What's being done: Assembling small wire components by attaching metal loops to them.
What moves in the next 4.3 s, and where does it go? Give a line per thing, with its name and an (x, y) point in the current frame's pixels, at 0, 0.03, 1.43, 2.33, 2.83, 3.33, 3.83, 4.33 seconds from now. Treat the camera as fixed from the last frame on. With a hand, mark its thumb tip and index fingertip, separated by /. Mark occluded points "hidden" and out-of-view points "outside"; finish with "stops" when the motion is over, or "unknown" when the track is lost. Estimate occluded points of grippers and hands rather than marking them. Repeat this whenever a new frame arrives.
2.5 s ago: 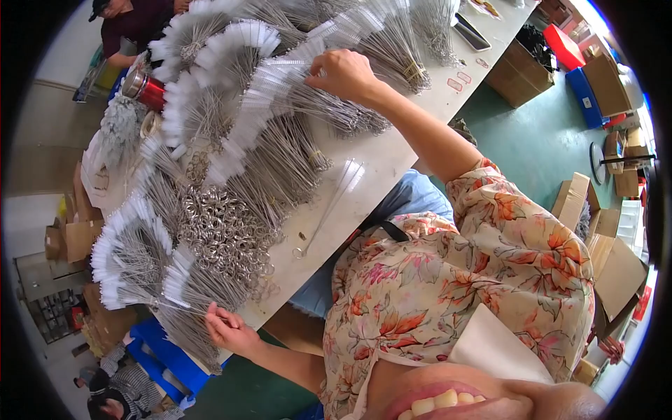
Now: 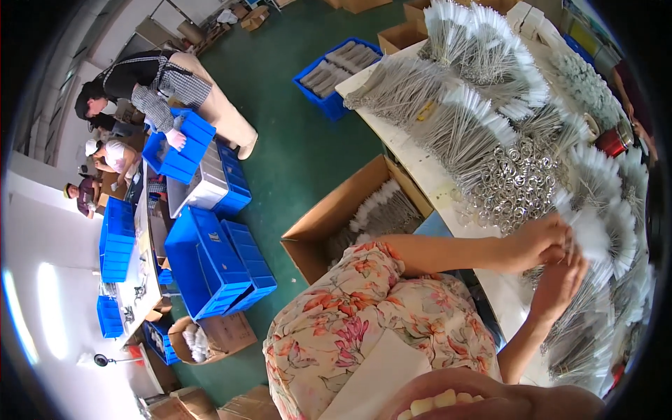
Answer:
wire brush set on a metal ring: (541, 302) (541, 302) (541, 302) (541, 302) (541, 302) (541, 302) (541, 302) (518, 289)
bunch of white-tipped wire brushes: (583, 239) (570, 221) hidden hidden (470, 396) (515, 288) (490, 323) (528, 386)
left hand: (557, 254)/(564, 242) (559, 248)/(562, 237) (457, 337)/(458, 328) (413, 291)/(411, 298) (411, 276)/(413, 276) (507, 288)/(524, 271) (490, 323)/(496, 314) (484, 255)/(482, 248)
right hand: (572, 256)/(566, 232) (577, 261)/(571, 238) (392, 409)/(389, 407) (448, 391)/(442, 392) (473, 361)/(475, 360) (519, 294)/(511, 290) (495, 321)/(486, 324) (523, 346)/(523, 348)

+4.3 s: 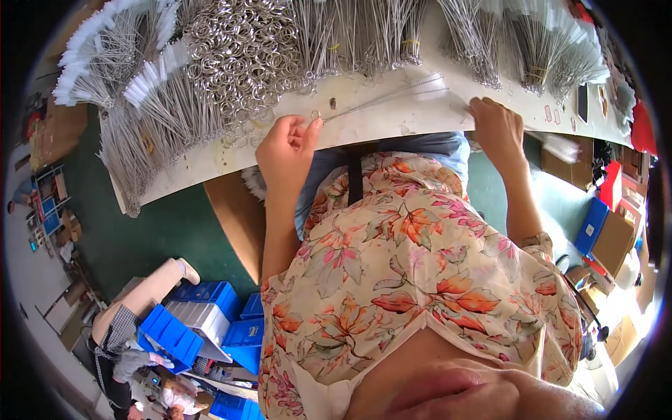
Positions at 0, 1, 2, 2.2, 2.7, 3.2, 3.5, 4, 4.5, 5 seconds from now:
wire brush set on a metal ring: (380, 100) (289, 112) (223, 104) (230, 116) (244, 66) (218, 128) (195, 144) (173, 203) (264, 197) hidden
bunch of white-tipped wire brushes: (530, 134) (308, 141) (205, 133) (208, 154) (192, 127) (191, 185) (175, 216) (165, 247) (257, 205) hidden
left hand: (315, 124)/(306, 123) (276, 124)/(275, 85) (184, 124)/(146, 80) (156, 121)/(124, 76) (152, 122)/(168, 108) (127, 173)/(131, 144) (104, 207)/(115, 183) (112, 244)/(119, 227) (272, 177)/(270, 177) (159, 197)/(161, 193)
right hand: (473, 111)/(476, 110) (319, 137)/(315, 139) (216, 120)/(221, 112) (192, 110)/(199, 107) (217, 111)/(215, 100) (169, 147)/(167, 137) (157, 201)/(162, 193) (193, 175)/(186, 168) (324, 139)/(321, 138) (331, 60)/(327, 61)

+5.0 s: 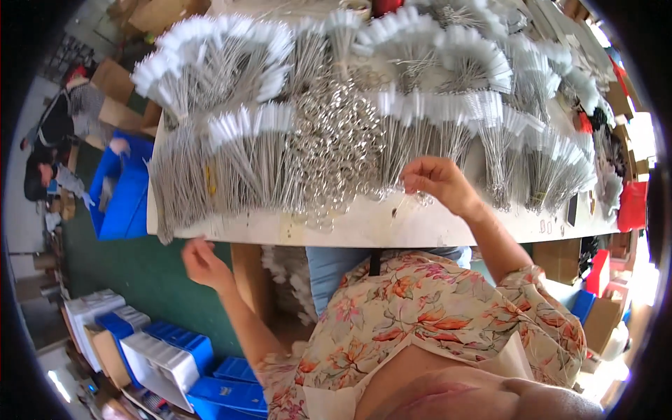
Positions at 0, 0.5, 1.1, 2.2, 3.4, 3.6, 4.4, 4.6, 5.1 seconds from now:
bunch of white-tipped wire brushes: hidden hidden (388, 37) (490, 50) (510, 33) (534, 37) (572, 44) (468, 89) (429, 223)
left hand: (203, 236)/(205, 233) (248, 67)/(243, 67) (244, 44)/(239, 45) (289, 51)/(281, 51) (306, 16)/(307, 19) (306, 48)/(310, 47) (340, 141)/(347, 134) (426, 133)/(426, 118) (434, 194)/(446, 187)
right hand: (408, 180)/(402, 178) (419, 55)/(416, 55) (390, 41)/(396, 40) (491, 65)/(491, 66) (510, 40)/(505, 43) (531, 37)/(528, 37) (561, 49)/(554, 40) (473, 104)/(459, 90) (459, 152)/(440, 155)

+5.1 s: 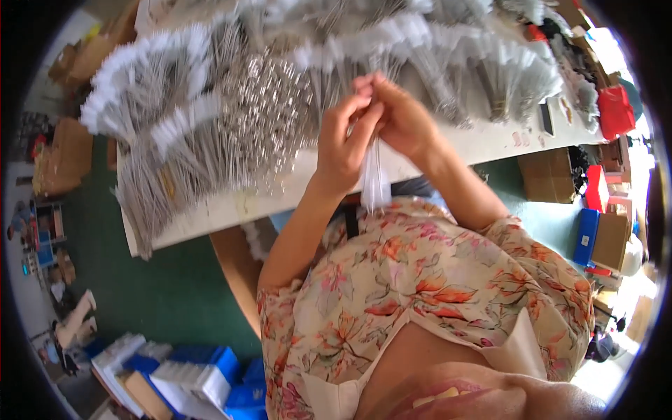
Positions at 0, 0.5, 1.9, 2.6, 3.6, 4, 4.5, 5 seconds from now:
bunch of white-tipped wire brushes: (374, 157) (369, 183) (361, 124) (362, 142) (401, 141) (405, 137) (296, 133) (294, 144)
metal ring: hidden hidden hidden (347, 131) (345, 147) (334, 150) (287, 130) (289, 131)
left hand: (372, 128)/(377, 114) (368, 192)/(356, 160) (330, 125)/(322, 124) (339, 134)/(339, 132) (340, 154)/(342, 143) (344, 163)/(346, 148) (293, 137)/(279, 108) (287, 140)/(284, 109)
right hand: (382, 77)/(363, 86) (367, 184)/(365, 189) (358, 124)/(351, 130) (356, 149)/(356, 149) (351, 167)/(346, 162) (357, 169)/(348, 169) (320, 118)/(311, 128) (309, 129)/(303, 133)

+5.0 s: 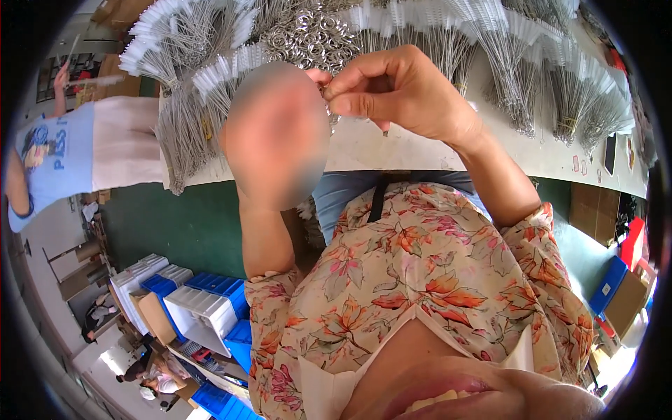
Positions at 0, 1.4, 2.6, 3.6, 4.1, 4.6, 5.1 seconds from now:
bunch of white-tipped wire brushes: (332, 107) (432, 130) stops
metal ring: (324, 94) (374, 136) stops
bunch of white-tipped wire brushes: hidden hidden hidden hidden hidden (388, 15) outside
left hand: (314, 109)/(312, 75) (165, 138)/(165, 145) (162, 131)/(162, 134) (197, 78)/(200, 75) (239, 94)/(232, 97) (230, 96)/(226, 102) (234, 98)/(230, 104)
right hand: (338, 102)/(333, 103) (399, 142)/(398, 138) (392, 150)/(390, 145) (397, 158)/(398, 155) (411, 67)/(411, 66) (392, 34)/(394, 28) (397, 22)/(399, 18)

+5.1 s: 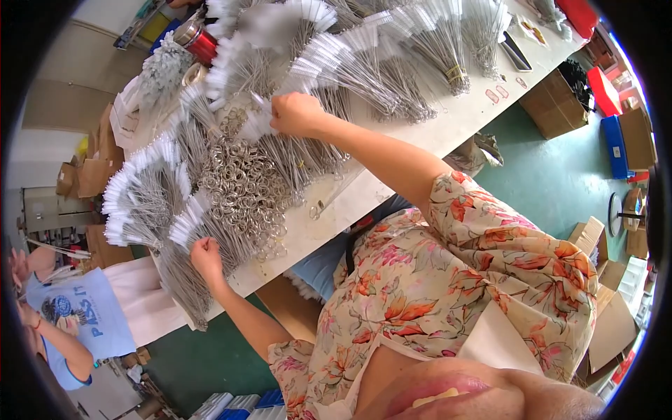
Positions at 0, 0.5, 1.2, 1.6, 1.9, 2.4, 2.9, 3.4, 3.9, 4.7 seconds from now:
bunch of white-tipped wire brushes: (262, 103) (344, 56) (441, 23) (483, 17) (482, 17) (428, 5) (289, 126) (355, 168) (327, 185) (381, 212)
left hand: (208, 238)/(208, 244) (209, 249)/(211, 255) (193, 239)/(195, 230) (206, 241)/(212, 232) (212, 246)/(218, 237) (227, 223)/(234, 212) (290, 135)/(279, 129) (347, 162)/(335, 149) (341, 204)/(320, 174) (380, 224)/(369, 218)
right hand: (278, 117)/(278, 112) (359, 61)/(363, 56) outside (477, 24)/(482, 23) (479, 26)/(483, 24) outside (293, 123)/(270, 121) (323, 98)/(309, 106) (335, 180)/(344, 187) (380, 210)/(383, 215)

